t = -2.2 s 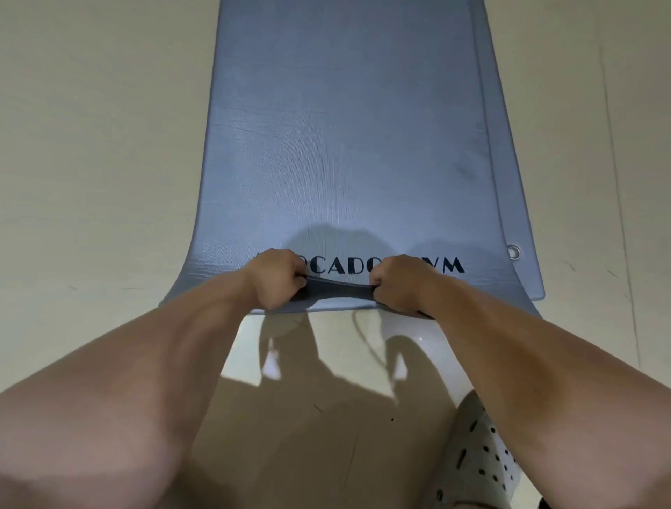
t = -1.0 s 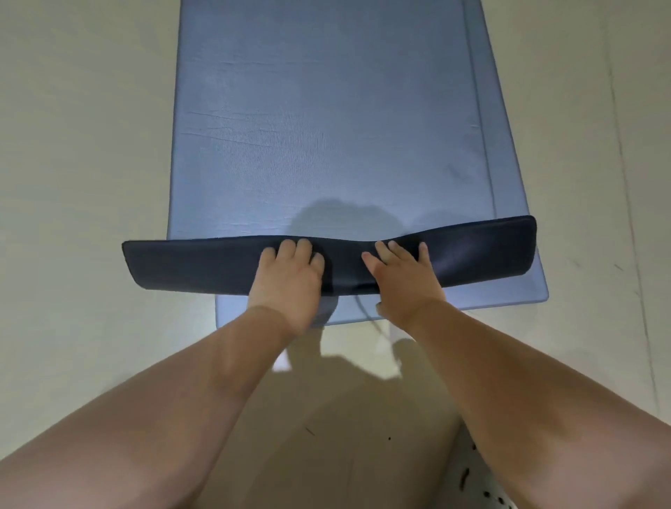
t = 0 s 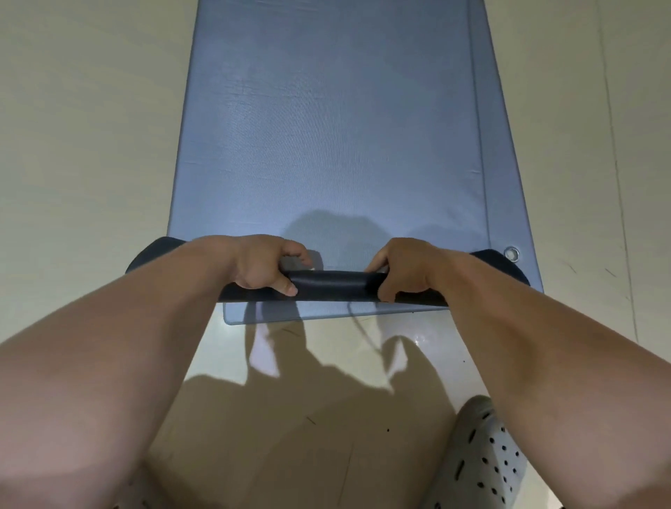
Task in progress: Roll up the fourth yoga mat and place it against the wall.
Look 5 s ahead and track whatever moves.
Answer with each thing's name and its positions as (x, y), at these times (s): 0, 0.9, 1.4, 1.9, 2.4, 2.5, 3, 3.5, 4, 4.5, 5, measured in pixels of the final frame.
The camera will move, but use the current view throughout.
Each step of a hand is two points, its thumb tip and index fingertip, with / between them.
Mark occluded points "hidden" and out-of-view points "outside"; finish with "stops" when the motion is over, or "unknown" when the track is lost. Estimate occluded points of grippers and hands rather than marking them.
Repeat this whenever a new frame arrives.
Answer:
blue-grey yoga mat with black underside: (331, 157) (333, 147) (335, 143) (328, 154) (326, 146) (326, 148) (331, 132) (331, 115) (329, 99) (329, 123) (326, 132)
left hand: (295, 291)/(308, 268) (309, 241)/(308, 234) (309, 244)/(318, 223) (297, 277)/(298, 258) (301, 262)/(306, 231) (303, 256)/(307, 222) (319, 263)/(313, 221) (339, 245)/(322, 164) (324, 260)/(319, 183) (334, 285)/(312, 211) (359, 282)/(320, 199)
right hand: (386, 298)/(364, 286) (360, 271)/(364, 215) (381, 253)/(364, 205) (360, 292)/(346, 259) (328, 307)/(344, 242) (341, 291)/(344, 236) (346, 235)/(340, 200) (354, 261)/(367, 195) (376, 224)/(369, 155) (377, 249)/(358, 199) (354, 264)/(371, 191)

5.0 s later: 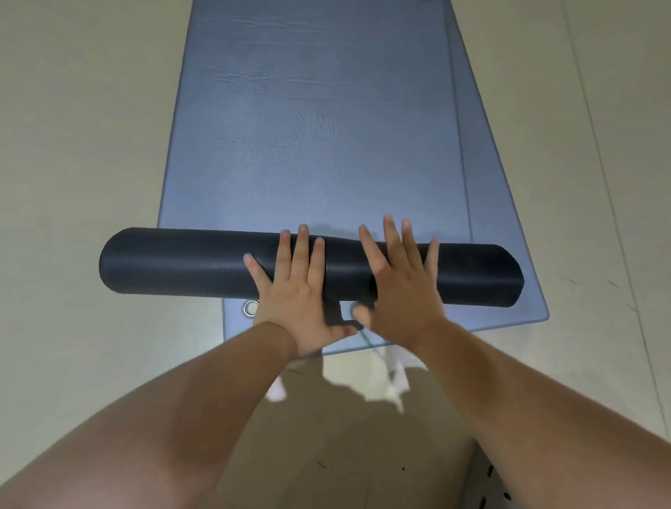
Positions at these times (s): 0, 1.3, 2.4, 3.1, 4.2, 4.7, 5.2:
blue-grey yoga mat with black underside: (317, 173) (321, 134) (321, 162) (318, 127) (334, 213) (341, 179) (343, 149)
left hand: (360, 320)/(315, 238) (288, 230)/(313, 178) (327, 266)/(304, 195) (323, 226)/(310, 143) (331, 343)/(315, 243) (354, 226)/(327, 167) (304, 186)/(330, 115)
right hand: (354, 301)/(366, 227) (374, 240)/(354, 180) (333, 232)/(364, 175) (359, 217)/(362, 135) (372, 294)/(369, 219) (349, 255)/(386, 179) (374, 199)/(374, 119)

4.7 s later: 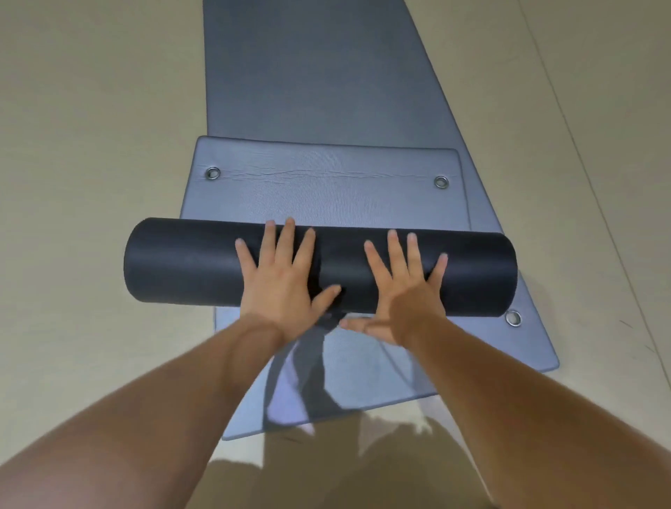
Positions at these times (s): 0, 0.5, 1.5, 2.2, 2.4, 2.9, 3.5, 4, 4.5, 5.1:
blue-grey yoga mat with black underside: (325, 241) (327, 209) (321, 328) (318, 284) (317, 269) (316, 258) (280, 297) (310, 301) (284, 256) hidden
left hand: (340, 288)/(311, 230) (292, 246)/(313, 179) (281, 362)/(308, 315) (303, 343)/(303, 251) (297, 315)/(307, 226) (304, 302)/(305, 251) (286, 318)/(300, 346) (308, 291)/(318, 305) (279, 254)/(277, 257) unknown
right hand: (338, 316)/(370, 237) (363, 254)/(355, 181) (369, 359)/(343, 288) (326, 339)/(338, 236) (332, 336)/(333, 241) (348, 301)/(327, 223) (290, 343)/(315, 286) (314, 335)/(322, 268) (283, 305)/(296, 228) unknown

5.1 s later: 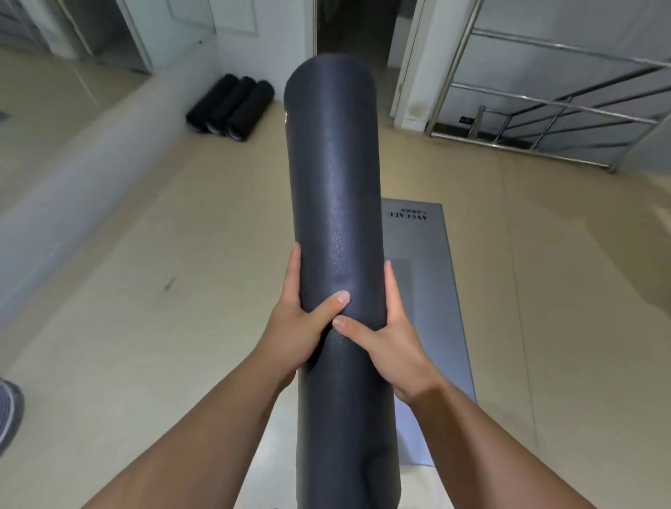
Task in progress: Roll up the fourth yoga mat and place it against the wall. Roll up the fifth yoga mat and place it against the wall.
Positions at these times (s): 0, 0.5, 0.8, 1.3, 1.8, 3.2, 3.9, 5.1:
blue-grey yoga mat with black underside: (341, 289) (200, 142) (153, 70) (76, 3) outside (177, 151) (170, 151) (153, 47)
left hand: (341, 292)/(297, 240) (188, 141)/(160, 79) (141, 49)/(121, 9) outside outside (170, 150)/(171, 151) (156, 148)/(158, 145) (153, 56)/(152, 52)
right hand: (336, 324)/(385, 259) (194, 172)/(249, 115) (149, 86)/(192, 56) (66, 7)/outside outside (166, 155)/(186, 149) (158, 157)/(178, 151) (185, 62)/(206, 65)

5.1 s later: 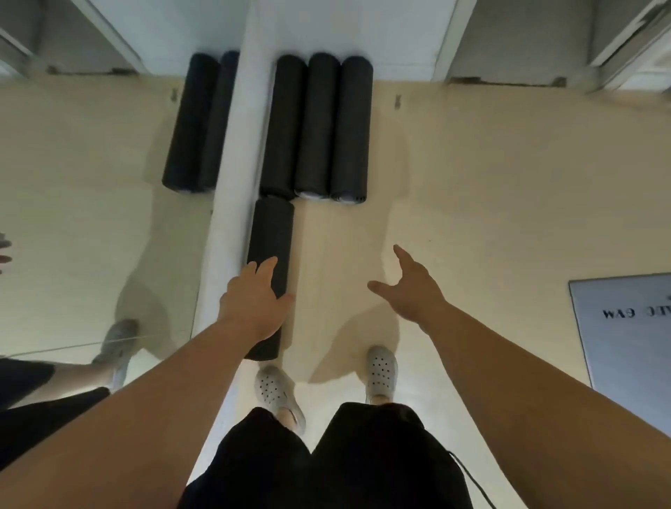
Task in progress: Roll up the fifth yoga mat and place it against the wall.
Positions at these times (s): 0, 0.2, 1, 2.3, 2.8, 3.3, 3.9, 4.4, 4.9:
blue-grey yoga mat with black underside: (634, 352) (634, 352) (634, 352) (634, 352) (634, 352) (634, 352) (634, 352) outside outside
left hand: (293, 292)/(270, 256) (340, 271)/(313, 221) outside outside outside outside outside outside outside
right hand: (369, 282)/(397, 243) (432, 280)/(474, 231) outside outside outside outside outside outside outside

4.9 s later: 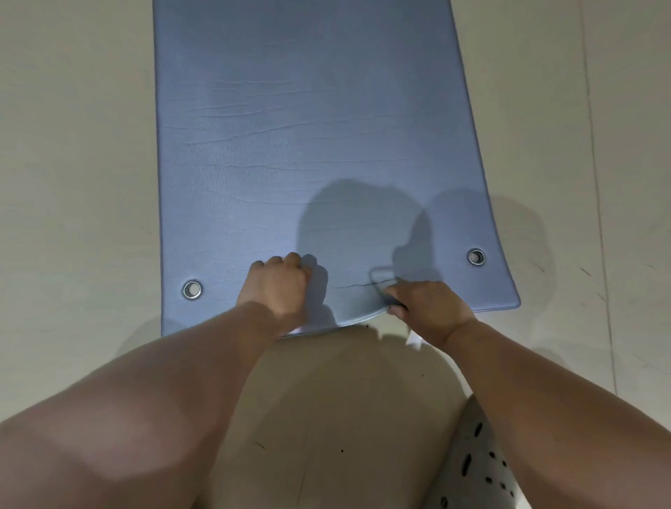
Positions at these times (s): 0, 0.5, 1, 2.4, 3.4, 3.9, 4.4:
blue-grey yoga mat with black underside: (320, 157) (308, 140) (298, 127) (297, 128) (297, 146) (298, 133) (298, 145)
left hand: (309, 310)/(303, 278) (294, 272)/(297, 272) (235, 224)/(248, 221) (255, 278)/(257, 261) (268, 271)/(261, 243) (258, 287)/(262, 238) (297, 288)/(265, 218)
right hand: (388, 304)/(389, 296) (373, 256)/(378, 272) (319, 286)/(318, 243) (336, 280)/(326, 265) (332, 268)/(321, 228) (332, 253)/(323, 240) (322, 261)/(319, 210)

